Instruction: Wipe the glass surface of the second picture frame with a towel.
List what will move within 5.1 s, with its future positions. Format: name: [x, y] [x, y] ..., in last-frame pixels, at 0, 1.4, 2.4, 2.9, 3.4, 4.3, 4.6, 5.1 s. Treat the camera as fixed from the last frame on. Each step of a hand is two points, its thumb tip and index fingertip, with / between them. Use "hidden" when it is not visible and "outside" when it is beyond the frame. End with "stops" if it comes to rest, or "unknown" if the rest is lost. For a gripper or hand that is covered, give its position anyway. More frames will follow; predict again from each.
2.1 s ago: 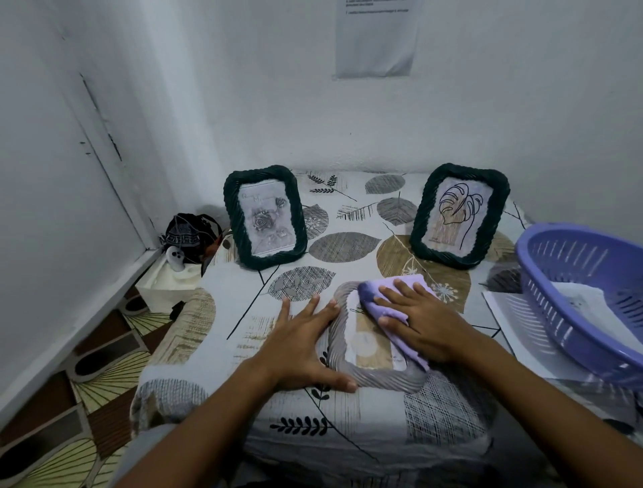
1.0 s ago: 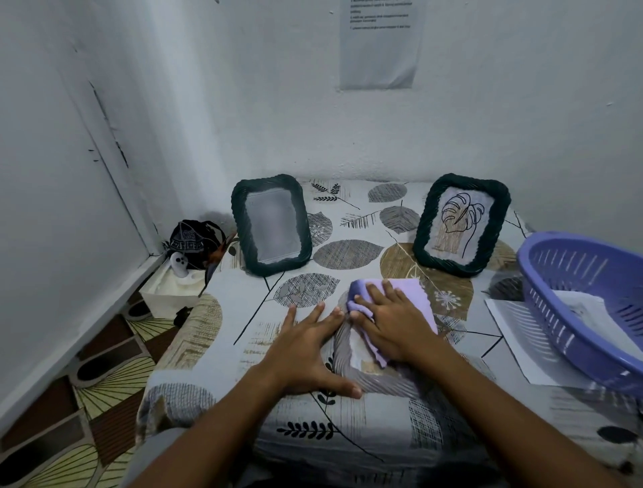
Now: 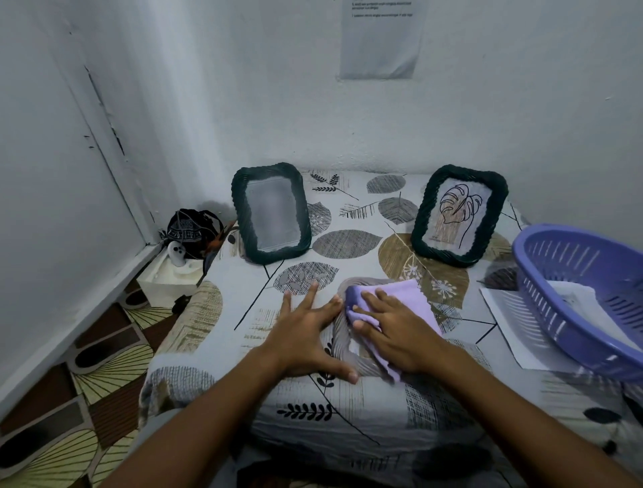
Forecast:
lilac cleaning cloth: [392, 316] [405, 345] [391, 331] [427, 352] [404, 352] [434, 363] [433, 354] [418, 311]
right hand: [354, 321]/[345, 304] [381, 365]/[359, 349] [353, 338]/[342, 320] [404, 362]/[392, 336] [371, 360]/[360, 348] [405, 362]/[385, 341] [404, 345]/[392, 330] [393, 293]/[396, 299]

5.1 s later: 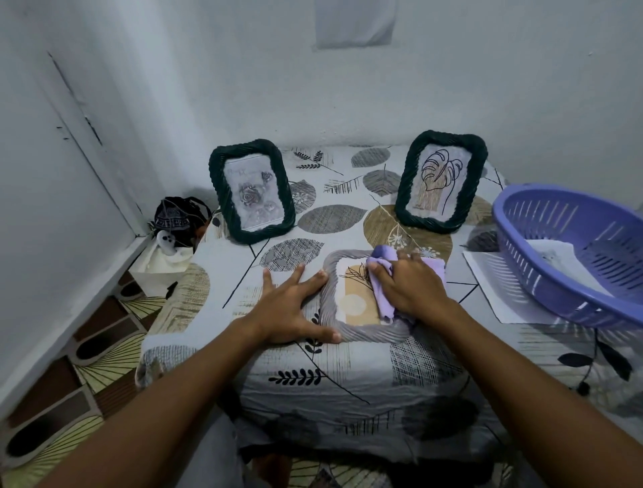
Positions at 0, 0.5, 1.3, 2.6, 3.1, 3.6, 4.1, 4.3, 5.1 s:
lilac cleaning cloth: [402, 277] [411, 319] [379, 271] [396, 273] [371, 278] [376, 315] [374, 315] [395, 320] [412, 332]
right hand: [376, 261]/[381, 268] [380, 311]/[378, 306] [341, 261]/[346, 257] [371, 257]/[383, 266] [337, 274]/[333, 266] [344, 322]/[335, 309] [343, 322]/[340, 320] [370, 322]/[365, 322] [385, 317]/[385, 308]

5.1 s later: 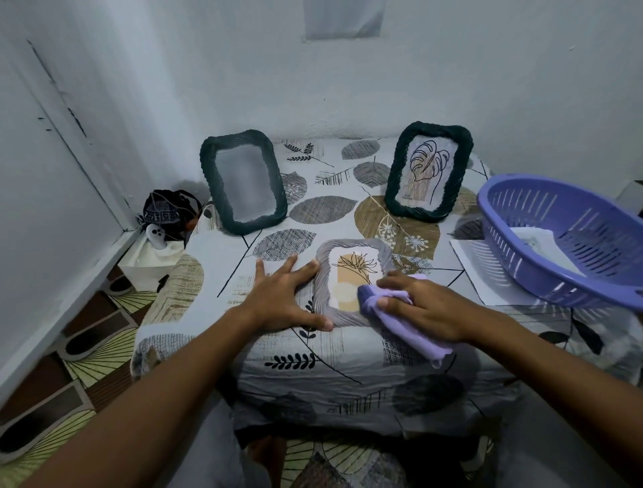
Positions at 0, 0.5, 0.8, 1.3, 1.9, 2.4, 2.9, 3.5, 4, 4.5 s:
lilac cleaning cloth: [401, 314] [400, 306] [392, 277] [396, 309] [385, 286] [369, 275] [366, 283] [374, 289] [363, 273] [364, 262]
right hand: [375, 300]/[375, 293] [384, 292]/[389, 293] [374, 255]/[386, 251] [378, 298]/[376, 296] [360, 277]/[355, 270] [345, 283]/[338, 267] [342, 297]/[330, 282] [352, 291]/[352, 277] [332, 283]/[329, 270] [333, 260]/[334, 248]

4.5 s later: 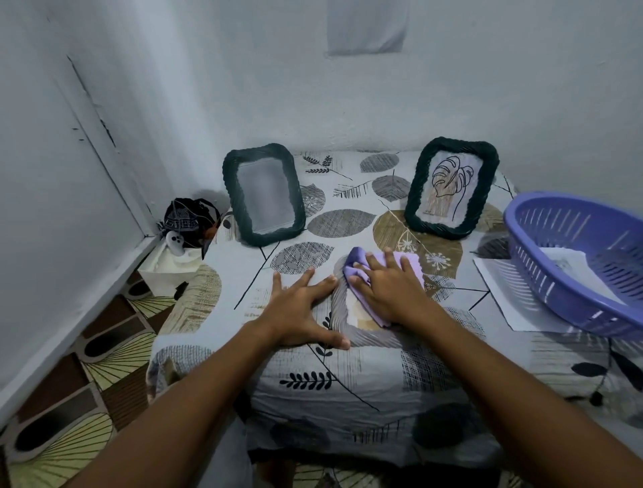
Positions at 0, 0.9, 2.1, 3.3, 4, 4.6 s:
lilac cleaning cloth: [383, 279] [387, 295] [388, 327] [389, 339] [406, 284] [407, 298]
right hand: [351, 276]/[352, 263] [359, 291]/[360, 276] [365, 316]/[356, 300] [364, 313]/[367, 325] [400, 285]/[397, 281] [400, 320]/[387, 310]

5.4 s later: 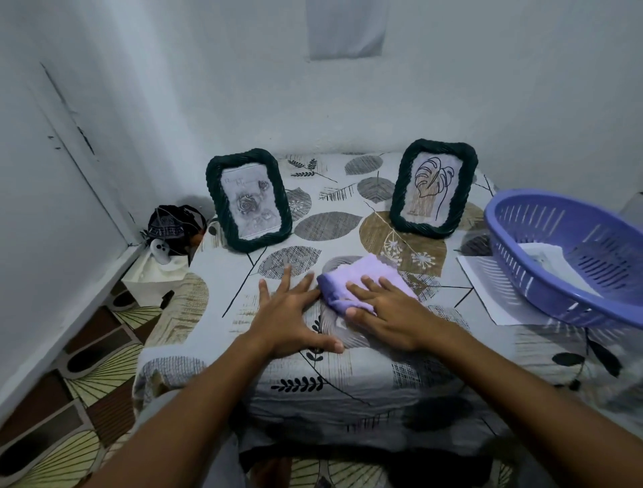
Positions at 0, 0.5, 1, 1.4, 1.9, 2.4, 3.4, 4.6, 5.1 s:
lilac cleaning cloth: [364, 285] [387, 311] [301, 285] [232, 305] [218, 316] [198, 304] stops
gray picture frame with flower print: [358, 302] [358, 302] [358, 302] [358, 302] [358, 302] [358, 302] [353, 245] [342, 184] [343, 187]
left hand: [345, 348]/[331, 275] [343, 350]/[325, 274] [274, 269]/[277, 269] [209, 298]/[200, 295] [191, 288]/[170, 301] [311, 262]/[307, 267] [317, 239]/[331, 249] [308, 165]/[327, 173] [310, 169]/[328, 178]
right hand: [345, 306]/[339, 283] [398, 276]/[377, 298] [324, 229]/[285, 262] [256, 297]/[255, 291] [257, 288]/[269, 290] [394, 255]/[394, 263] [391, 243]/[395, 216] [374, 183]/[364, 184] [373, 188]/[364, 188]

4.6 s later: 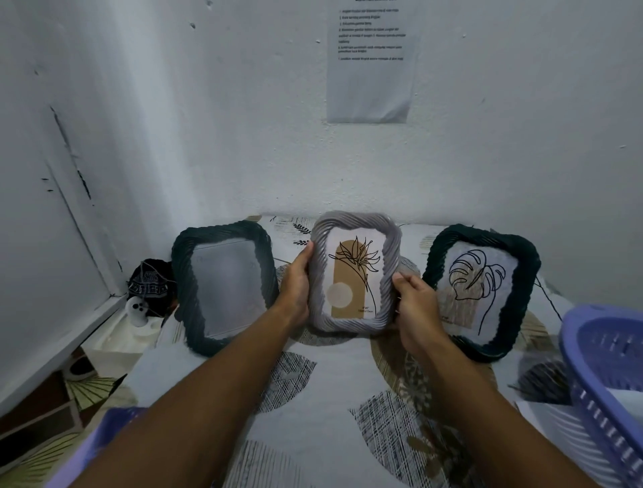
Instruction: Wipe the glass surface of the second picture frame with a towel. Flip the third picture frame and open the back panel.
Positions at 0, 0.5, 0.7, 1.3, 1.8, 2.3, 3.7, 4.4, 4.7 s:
green picture frame with monstera leaf print: [479, 292] [479, 292] [479, 292] [479, 292] [476, 293] [477, 278] [362, 407] [370, 458] [355, 462]
left hand: [311, 243]/[334, 253] [313, 247]/[336, 259] [314, 244]/[335, 260] [327, 232]/[313, 217] [469, 238]/[442, 241] [429, 226]/[457, 247] [369, 387]/[334, 378] [301, 411]/[304, 399] [294, 401]/[301, 408]
right hand: [395, 274]/[382, 275] [393, 278]/[381, 277] [394, 279]/[383, 278] [409, 261]/[413, 250] [498, 278]/[538, 273] [512, 280]/[530, 274] [381, 465]/[384, 448] [422, 417]/[425, 444] [415, 428]/[406, 428]

